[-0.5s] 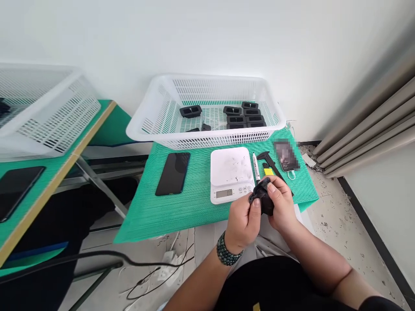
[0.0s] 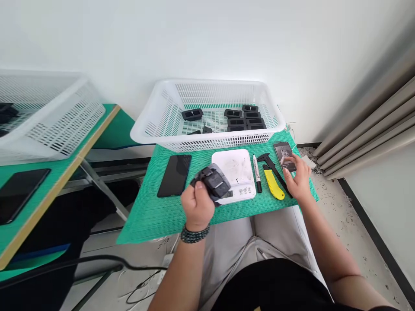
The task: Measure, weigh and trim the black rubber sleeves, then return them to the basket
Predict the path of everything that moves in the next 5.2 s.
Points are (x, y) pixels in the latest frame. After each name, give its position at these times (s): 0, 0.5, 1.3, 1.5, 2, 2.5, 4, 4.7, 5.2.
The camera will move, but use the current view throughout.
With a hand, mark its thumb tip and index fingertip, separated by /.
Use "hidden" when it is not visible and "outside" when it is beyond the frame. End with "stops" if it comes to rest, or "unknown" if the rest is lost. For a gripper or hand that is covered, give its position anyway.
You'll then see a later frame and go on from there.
black rubber sleeve: (213, 182) (201, 176) (204, 177) (204, 178) (204, 181) (205, 181) (263, 218) (270, 217) (263, 223)
left hand: (203, 179)/(205, 195) (186, 172)/(190, 186) (195, 172)/(196, 188) (195, 174)/(195, 190) (193, 177)/(193, 194) (195, 176)/(197, 193) (255, 212)/(248, 235) (261, 220)/(265, 236) (255, 213)/(253, 235)
right hand: (283, 168)/(288, 155) (294, 168)/(294, 156) (292, 169)/(290, 156) (290, 168)/(290, 152) (293, 154)/(287, 140) (295, 159)/(292, 144) (267, 197)/(266, 204) (270, 199)/(270, 204) (262, 202)/(265, 210)

